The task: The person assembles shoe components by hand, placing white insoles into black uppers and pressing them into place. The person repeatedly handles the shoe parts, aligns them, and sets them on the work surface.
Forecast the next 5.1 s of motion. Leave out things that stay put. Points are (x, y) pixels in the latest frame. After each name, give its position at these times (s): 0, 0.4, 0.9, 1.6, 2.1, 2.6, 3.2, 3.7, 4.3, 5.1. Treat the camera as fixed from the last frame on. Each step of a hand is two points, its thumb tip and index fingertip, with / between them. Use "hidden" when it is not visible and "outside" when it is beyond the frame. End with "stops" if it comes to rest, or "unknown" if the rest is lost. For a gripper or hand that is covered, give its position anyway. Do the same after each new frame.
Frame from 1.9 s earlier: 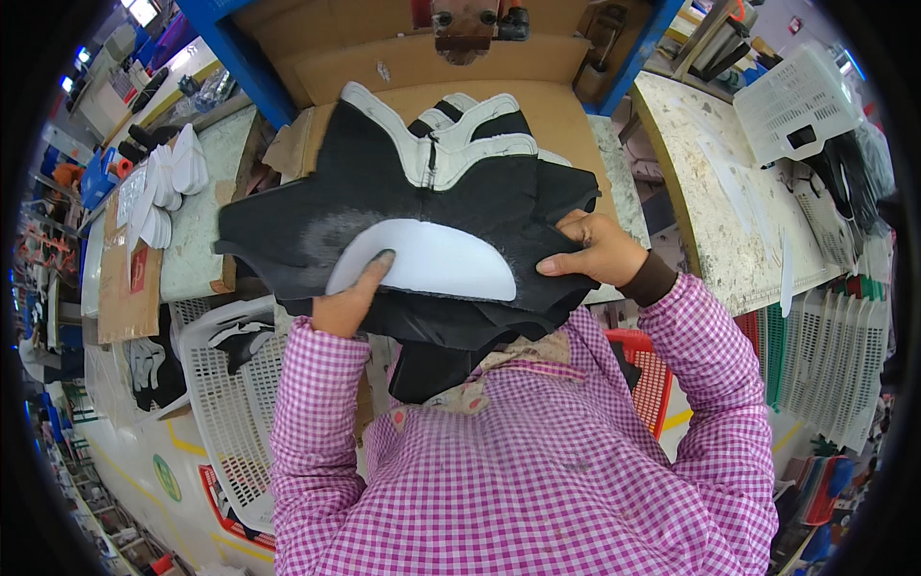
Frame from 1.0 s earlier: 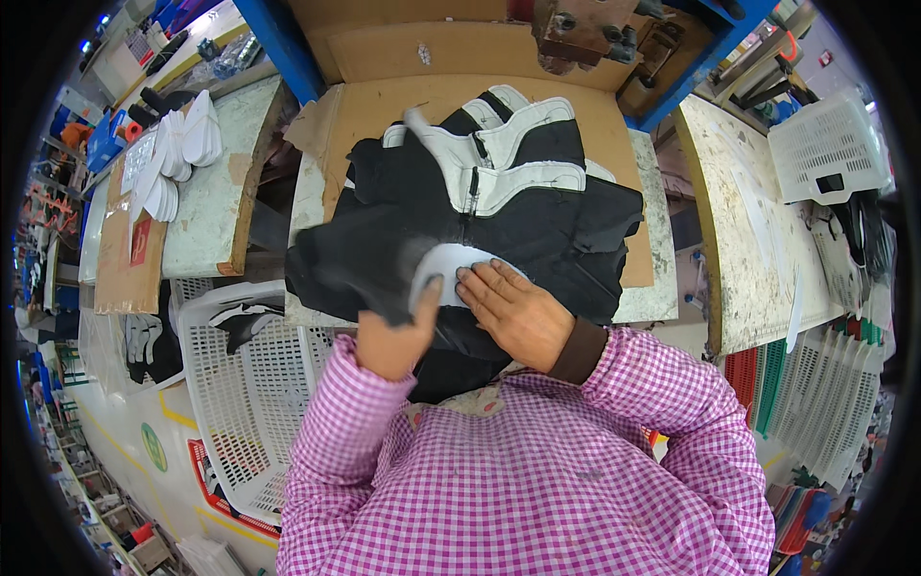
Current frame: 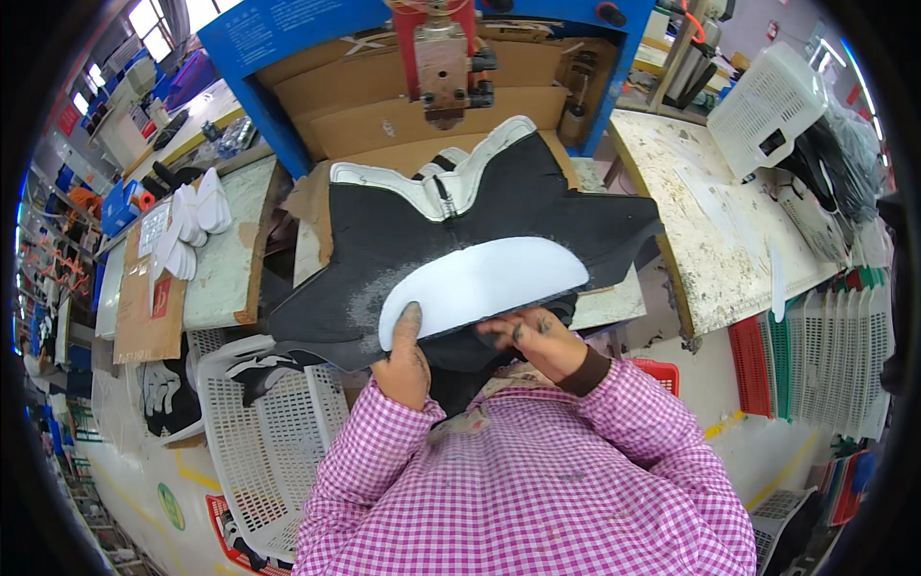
black shoe upper with white insert: (460, 252) (510, 252) (487, 263) (413, 285) (258, 449) (253, 434) (276, 377) (267, 380) stops
left hand: (407, 308)/(401, 294) (470, 316)/(464, 297) (498, 313)/(482, 284) (399, 411)/(389, 379) (201, 501)/(182, 454) (247, 454)/(241, 445) (304, 381)/(287, 371) (249, 365)/(232, 351) (421, 316)/(420, 309) (417, 321)/(409, 319)
right hand: (506, 325)/(485, 300) (521, 286)/(527, 261) (516, 295)/(514, 258) (440, 306)/(437, 293) (307, 382)/(248, 404) (365, 360)/(319, 299) (406, 310)/(392, 266) (427, 308)/(414, 261) (450, 307)/(443, 250) (474, 287)/(457, 255)

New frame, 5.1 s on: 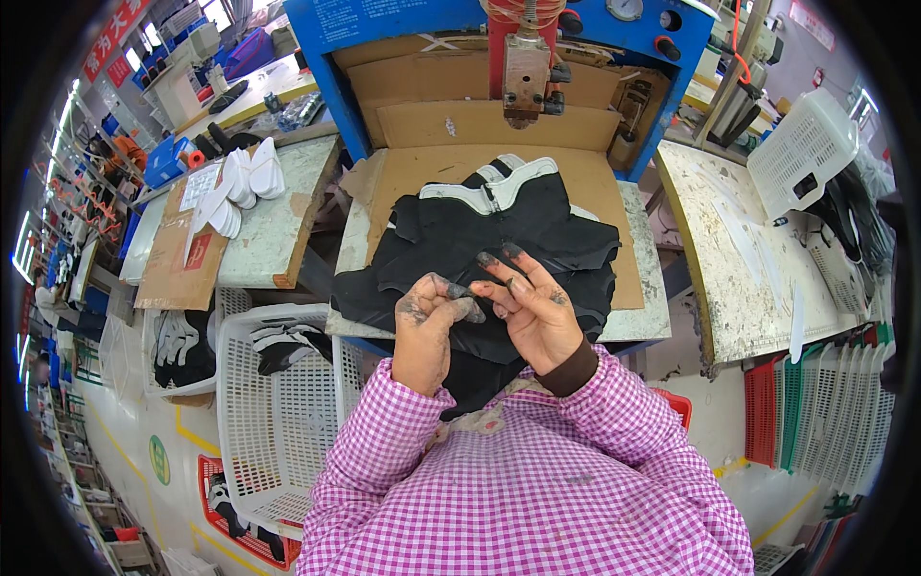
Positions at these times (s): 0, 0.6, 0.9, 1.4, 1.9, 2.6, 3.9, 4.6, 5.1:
left hand: (463, 302)/(456, 299) (457, 330)/(450, 325) (452, 315)/(460, 306) (424, 296)/(477, 304) (443, 299)/(477, 296) (497, 309)/(515, 303) (526, 306)/(534, 291) (527, 307)/(531, 292) (528, 306)/(525, 297)
right hand: (521, 278)/(508, 248) (565, 247)/(555, 236) (487, 328)/(486, 292) (513, 297)/(521, 289) (690, 317)/(702, 314) (673, 314)/(675, 314) (603, 283)/(606, 256) (567, 288)/(571, 262) (551, 294)/(561, 276)

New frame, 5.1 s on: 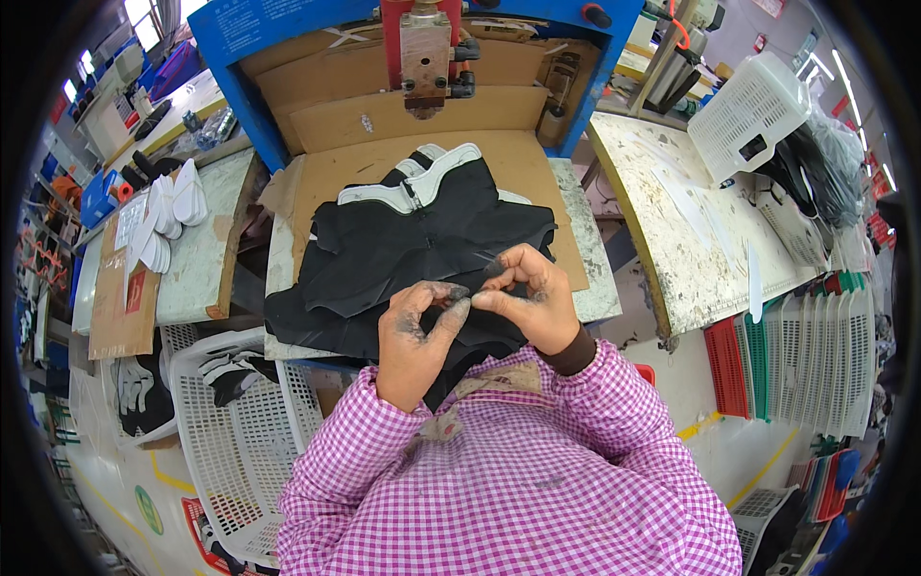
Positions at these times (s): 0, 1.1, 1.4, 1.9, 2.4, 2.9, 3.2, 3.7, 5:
left hand: (461, 309)/(456, 299) (442, 298)/(432, 289) (423, 299)/(411, 291) (425, 309)/(414, 305) (429, 317)/(420, 303) (435, 338)/(423, 321) (427, 338)/(414, 315) (390, 342)/(376, 329) (400, 352)/(383, 336)
right hand: (484, 292)/(493, 271) (486, 304)/(473, 271) (472, 323)/(452, 276) (475, 318)/(456, 273) (485, 320)/(459, 278) (485, 323)/(456, 295) (478, 316)/(449, 290) (423, 318)/(399, 298) (444, 313)/(413, 301)

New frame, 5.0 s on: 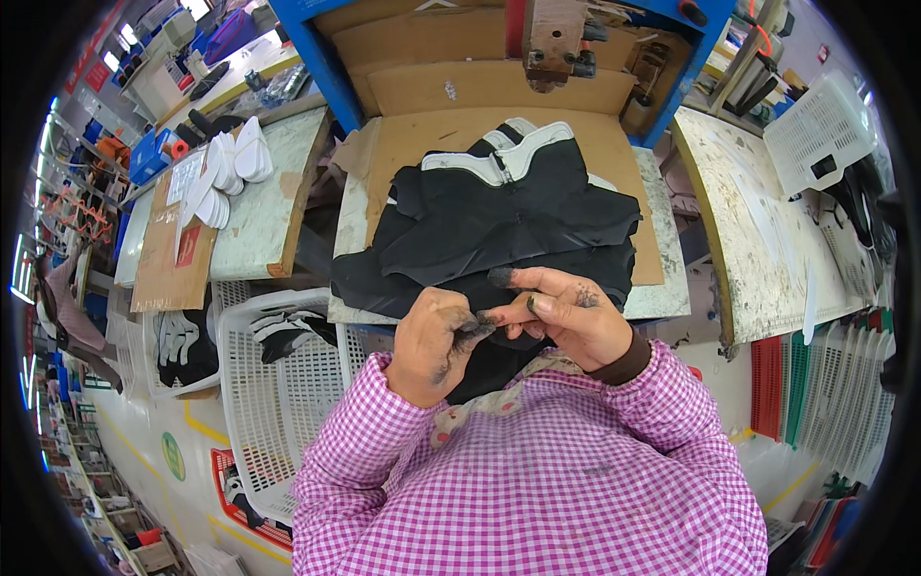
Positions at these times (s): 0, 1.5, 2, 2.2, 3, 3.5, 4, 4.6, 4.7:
black shoe upper with white trim: (511, 216) (511, 216) (511, 216) (501, 216) (545, 180) (505, 223) (483, 193) (394, 158) (416, 169)
left hand: (485, 329)/(473, 312) (515, 321)/(506, 309) (501, 312)/(485, 310) (463, 291)/(442, 302) (471, 318)/(476, 293) (421, 246)/(441, 220) (388, 228)/(396, 206) (272, 220)/(286, 197) (283, 230)/(299, 204)
right hand: (540, 294)/(504, 277) (567, 292)/(532, 273) (586, 265)/(555, 245) (596, 218)/(605, 182) (653, 175)/(657, 153) (622, 211)/(615, 192) (628, 198)/(622, 181) (564, 123)/(555, 121) (583, 142)/(574, 138)

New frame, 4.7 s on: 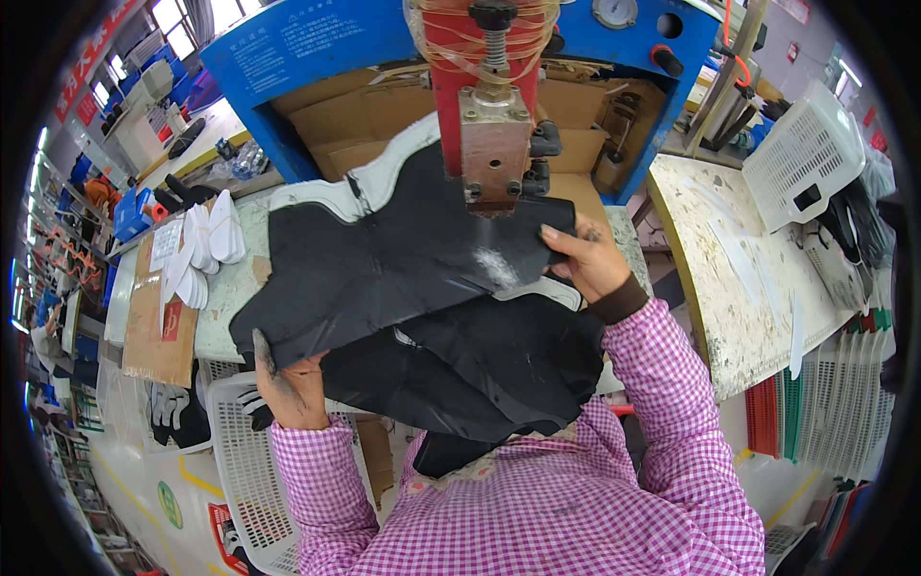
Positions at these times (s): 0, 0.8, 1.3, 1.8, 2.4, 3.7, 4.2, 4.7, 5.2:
black shoe upper with white trim: (381, 256) (463, 241) (447, 273) (415, 257) (428, 251) (474, 335) stops
white curved insert: (180, 264) (180, 264) (180, 264) (180, 264) (180, 264) (180, 264) (178, 242) (170, 278) (359, 367)
left hand: (256, 336)/(269, 305) (327, 249)/(333, 247) (306, 297)/(303, 294) (277, 303)/(275, 293) (277, 275)/(279, 261) (192, 300)/(165, 288) (194, 260)/(183, 234) (166, 276)/(158, 244) (301, 313)/(329, 280)
right hand: (547, 228)/(538, 221) (606, 249)/(603, 238) (593, 269)/(592, 261) (566, 246)/(560, 236) (584, 255)/(578, 239) (670, 306)/(674, 289) (684, 305)/(686, 294) (600, 330)/(601, 290) (464, 415)/(449, 391)

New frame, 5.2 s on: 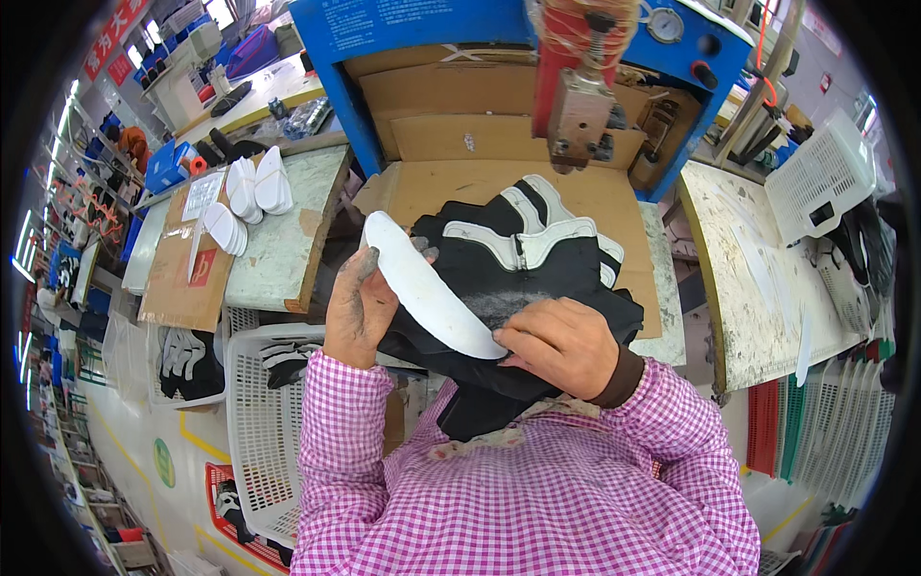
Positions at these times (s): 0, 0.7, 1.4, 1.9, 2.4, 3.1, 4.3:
white curved insert: (429, 295) (518, 302) (536, 343) (547, 334) (575, 318) (582, 307) (568, 324)
left hand: (366, 250)/(392, 227) (450, 240)/(467, 241) (509, 288)/(530, 284) (540, 359)/(536, 265) (534, 345)/(567, 295) (561, 339)/(586, 274) (470, 320)/(460, 306)
right hand: (514, 358)/(505, 330) (594, 331)/(600, 319) (606, 329)/(612, 316) (592, 339)/(585, 322) (606, 316)/(599, 306) (592, 296)/(588, 291) (614, 332)/(618, 322)

